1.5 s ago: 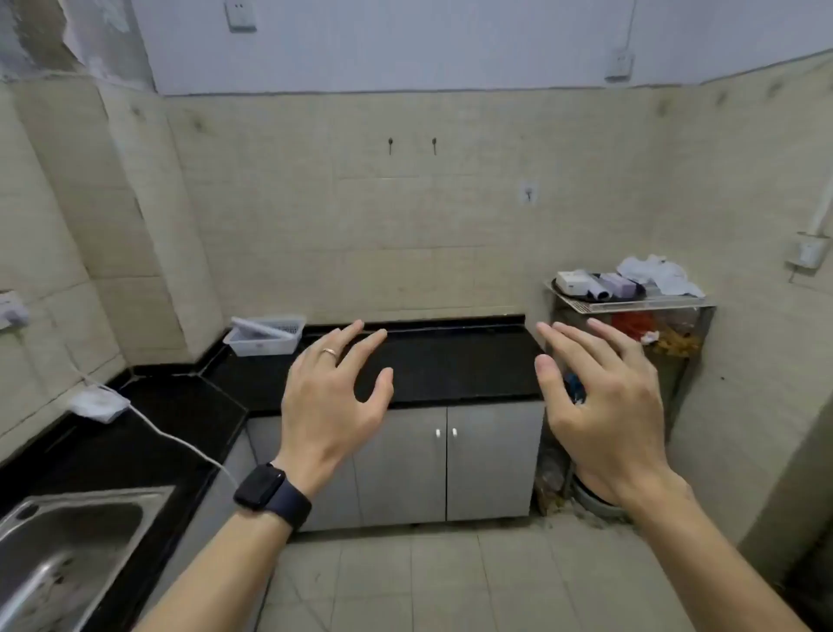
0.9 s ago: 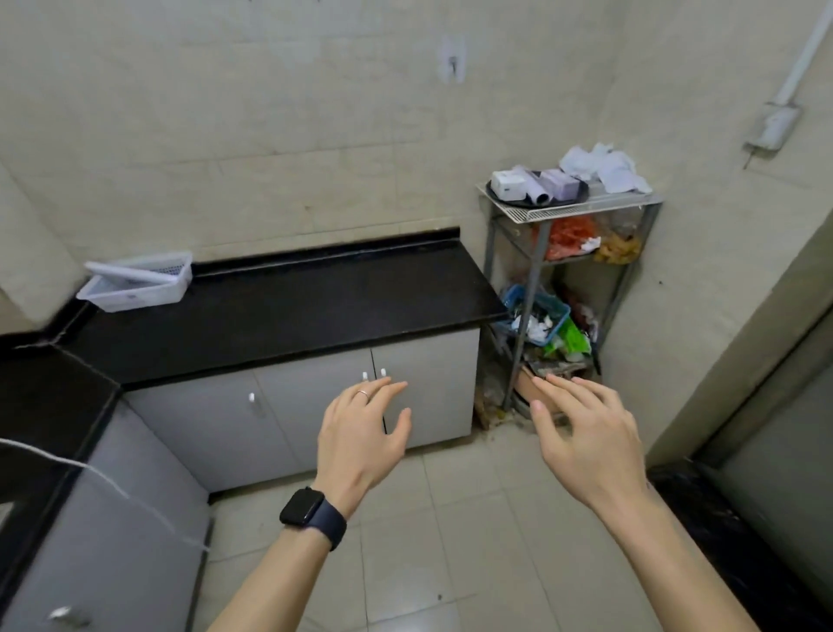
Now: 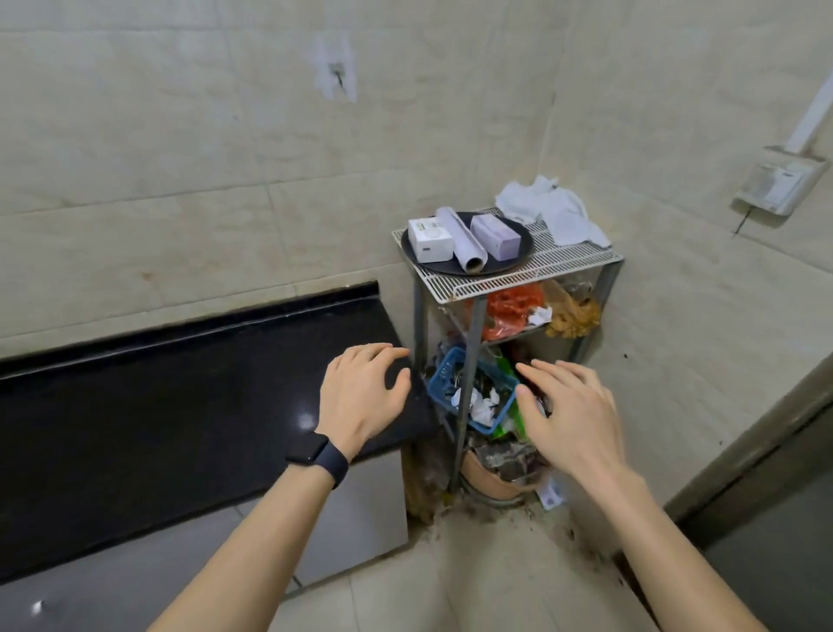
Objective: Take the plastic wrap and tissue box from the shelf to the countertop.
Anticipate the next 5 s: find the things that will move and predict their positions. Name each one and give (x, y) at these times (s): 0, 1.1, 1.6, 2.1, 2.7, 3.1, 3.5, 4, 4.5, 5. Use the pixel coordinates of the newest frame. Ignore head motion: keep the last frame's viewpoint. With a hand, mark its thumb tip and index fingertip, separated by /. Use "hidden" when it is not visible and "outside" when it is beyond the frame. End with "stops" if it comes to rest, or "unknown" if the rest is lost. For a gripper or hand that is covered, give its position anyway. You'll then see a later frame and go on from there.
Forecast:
printed plastic wrap sleeve: (459, 238) (459, 238) (457, 230) (459, 198) (263, 304) (251, 358) (260, 367) (258, 369) (271, 288) (271, 288)
long purple and white box: (495, 236) (495, 224) (498, 229) (503, 206) (342, 287) (313, 356) (315, 363) (315, 361) (317, 346) (317, 346)
left hand: (406, 368)/(404, 350) (493, 229)/(459, 231) (478, 242)/(452, 227) (460, 203)/(444, 199) (269, 319)/(253, 317) (266, 387)/(251, 381) (275, 413)/(253, 404) (277, 420)/(250, 414) (345, 275)/(328, 257) (415, 253)/(408, 241)
right hand: (524, 387)/(522, 364) (499, 234)/(507, 220) (503, 247)/(511, 227) (509, 223)/(519, 207) (351, 297)/(360, 285) (320, 381)/(332, 358) (321, 393)/(322, 363) (318, 391)/(323, 367) (400, 241)/(419, 227) (419, 245)/(439, 229)

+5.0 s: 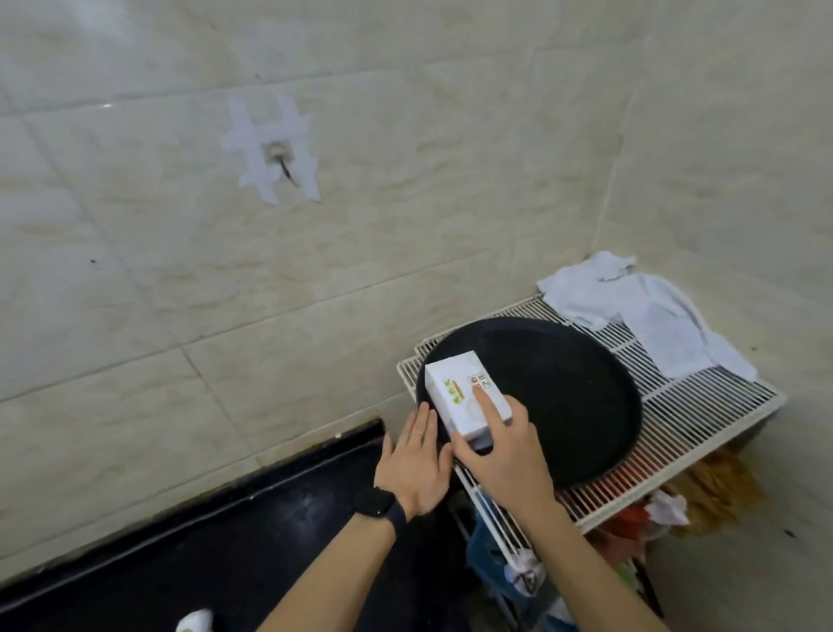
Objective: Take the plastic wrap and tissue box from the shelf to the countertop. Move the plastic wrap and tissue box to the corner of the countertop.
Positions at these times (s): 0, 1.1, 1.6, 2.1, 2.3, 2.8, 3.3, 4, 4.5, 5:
printed plastic wrap sleeve: (195, 623) outside outside outside outside hidden hidden hidden outside outside
white rectangular tissue pack: (466, 396) (384, 608) (388, 612) (387, 603) stops
left hand: (448, 440)/(431, 406) outside outside outside outside outside unknown
right hand: (457, 439)/(483, 390) outside/(387, 597) outside/(386, 610) outside outside outside unknown

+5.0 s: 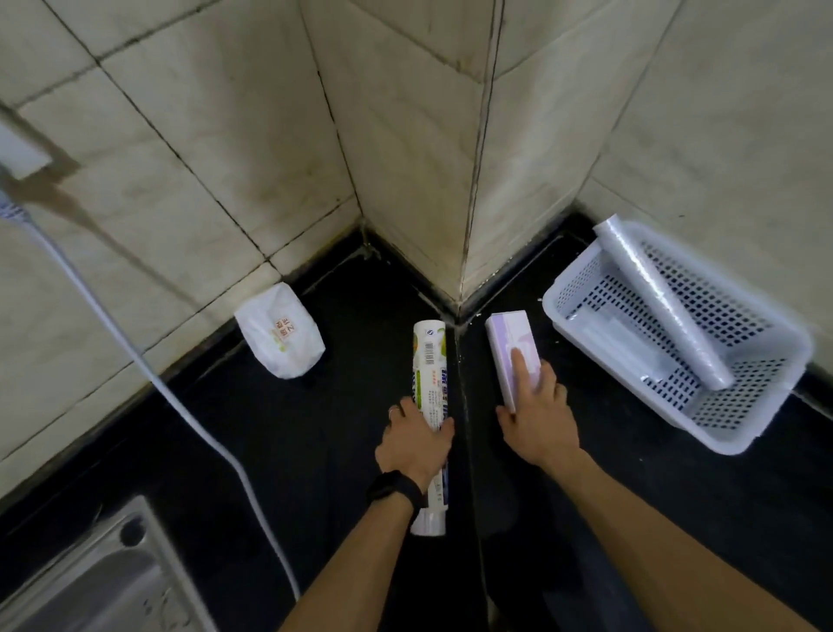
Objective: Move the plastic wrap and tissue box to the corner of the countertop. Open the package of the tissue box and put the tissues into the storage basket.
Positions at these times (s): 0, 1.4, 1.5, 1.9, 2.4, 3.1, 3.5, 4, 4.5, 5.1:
printed plastic wrap sleeve: (431, 410) (394, 374) stops
long purple and white box: (514, 358) (604, 500) (632, 517) (639, 554) (658, 549) (662, 552) (638, 583) (642, 540) (594, 506) (583, 483)
bundle of clear bags with blue stripe: hidden hidden hidden hidden hidden (725, 582) (713, 589) (691, 582) (702, 574) (707, 573)
left hand: (451, 416)/(413, 406) (654, 541)/(638, 474) (675, 582)/(674, 514) (686, 620)/(726, 570) (694, 624)/(692, 540) outside/(720, 553) outside/(675, 519) (683, 612)/(675, 513) (677, 609)/(692, 531) (663, 590)/(684, 517)
right hand: (497, 410)/(520, 351) (670, 580)/(695, 521) (708, 594)/(719, 546) outside (785, 604)/(781, 588) outside/(743, 595) outside outside/(730, 618) (688, 593)/(689, 585) (721, 596)/(747, 594)

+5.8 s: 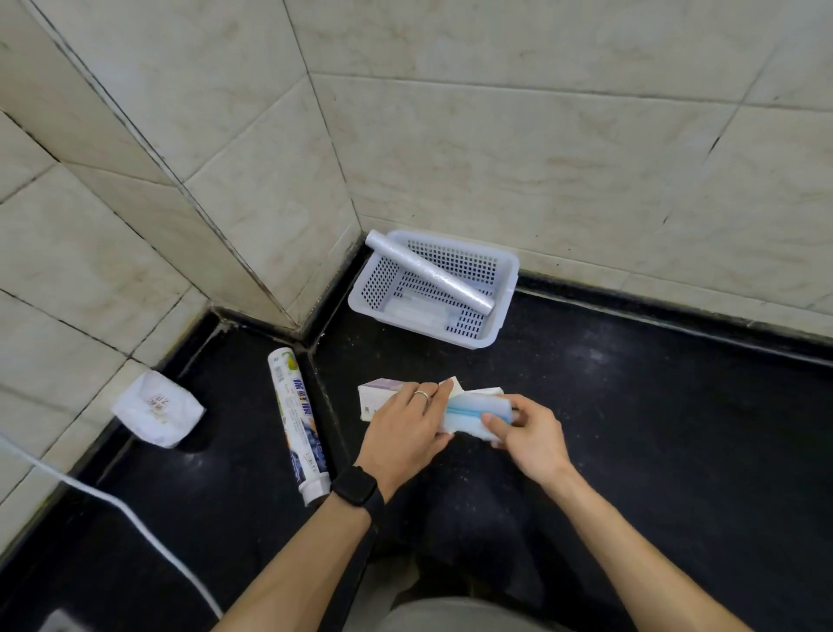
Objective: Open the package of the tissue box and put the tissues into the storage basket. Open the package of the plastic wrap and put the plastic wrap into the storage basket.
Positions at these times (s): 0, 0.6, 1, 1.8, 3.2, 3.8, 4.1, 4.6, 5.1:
printed plastic wrap sleeve: (298, 417) (298, 417) (298, 417) (298, 417) (298, 417) (298, 417) (307, 417) (312, 416) (357, 393)
long purple and white box: (406, 400) (420, 433) stops
bundle of clear bags with blue stripe: (475, 414) (530, 421) (480, 412) (460, 300) (437, 324) (450, 326) stops
small bundle of clear bags: (420, 311) (420, 311) (420, 311) (425, 314) (408, 315) (396, 307) stops
left hand: (446, 437)/(445, 382) (480, 420)/(454, 389) (458, 397)/(456, 383) (412, 307)/(431, 293) (411, 308)/(420, 298) (340, 396)/(333, 375) (328, 470)/(287, 454) (323, 461)/(303, 468) (320, 478)/(317, 450)
right hand: (483, 416)/(485, 405) (558, 432)/(558, 422) (499, 423)/(500, 397) (465, 291)/(464, 285) (449, 319)/(450, 304) (425, 386)/(417, 366) (423, 492)/(413, 441) (437, 490)/(425, 437) (386, 412)/(406, 397)

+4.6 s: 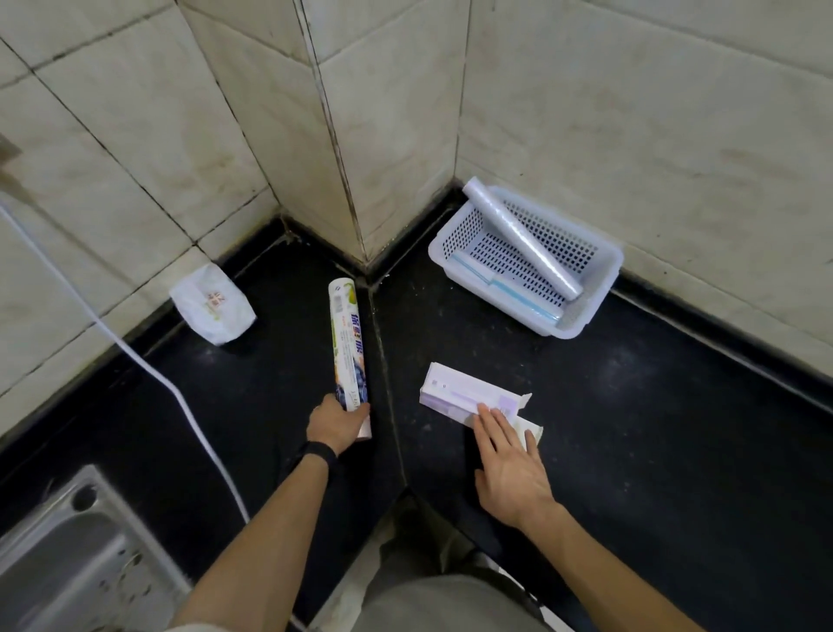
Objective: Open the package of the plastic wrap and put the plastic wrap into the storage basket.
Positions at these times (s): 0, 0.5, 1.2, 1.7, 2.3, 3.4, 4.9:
printed plastic wrap sleeve: (348, 352) (404, 344) (583, 377) (623, 438) (621, 450) (614, 433) (614, 433)
thick roll of plastic wrap: hidden (395, 355) (545, 375) (534, 324) (573, 383) (502, 240) (523, 247)
left hand: (368, 404)/(344, 403) (376, 424)/(375, 395) (493, 349)/(484, 333) (468, 309)/(455, 308) (523, 343)/(510, 334) (469, 187)/(460, 188) outside
right hand: (481, 468)/(480, 412) (467, 381)/(481, 369) (658, 379)/(647, 383) (699, 468)/(702, 478) (661, 465)/(669, 465) (541, 310)/(601, 295) outside

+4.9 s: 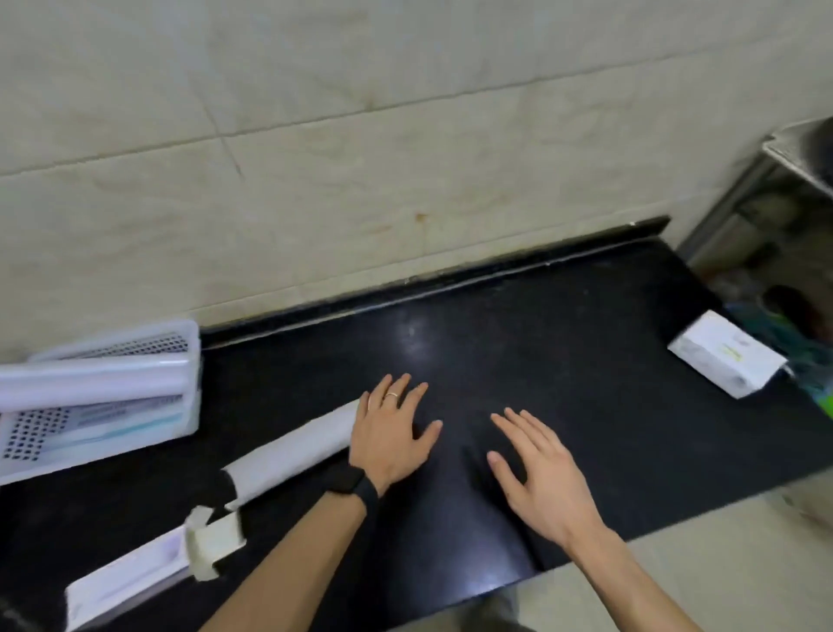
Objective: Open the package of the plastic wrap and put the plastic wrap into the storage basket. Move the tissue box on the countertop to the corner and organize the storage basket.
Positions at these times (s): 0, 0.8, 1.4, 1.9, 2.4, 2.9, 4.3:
white rectangular tissue pack: (726, 353) (745, 342) (597, 385) outside outside outside outside
left hand: (439, 421)/(422, 382) (597, 434)/(583, 387) (487, 462)/(477, 428) outside outside outside (69, 439)/(85, 422)
right hand: (493, 455)/(496, 416) (712, 385)/(752, 345) (572, 424)/(588, 382) outside/(206, 549) outside outside (154, 420)/(160, 408)

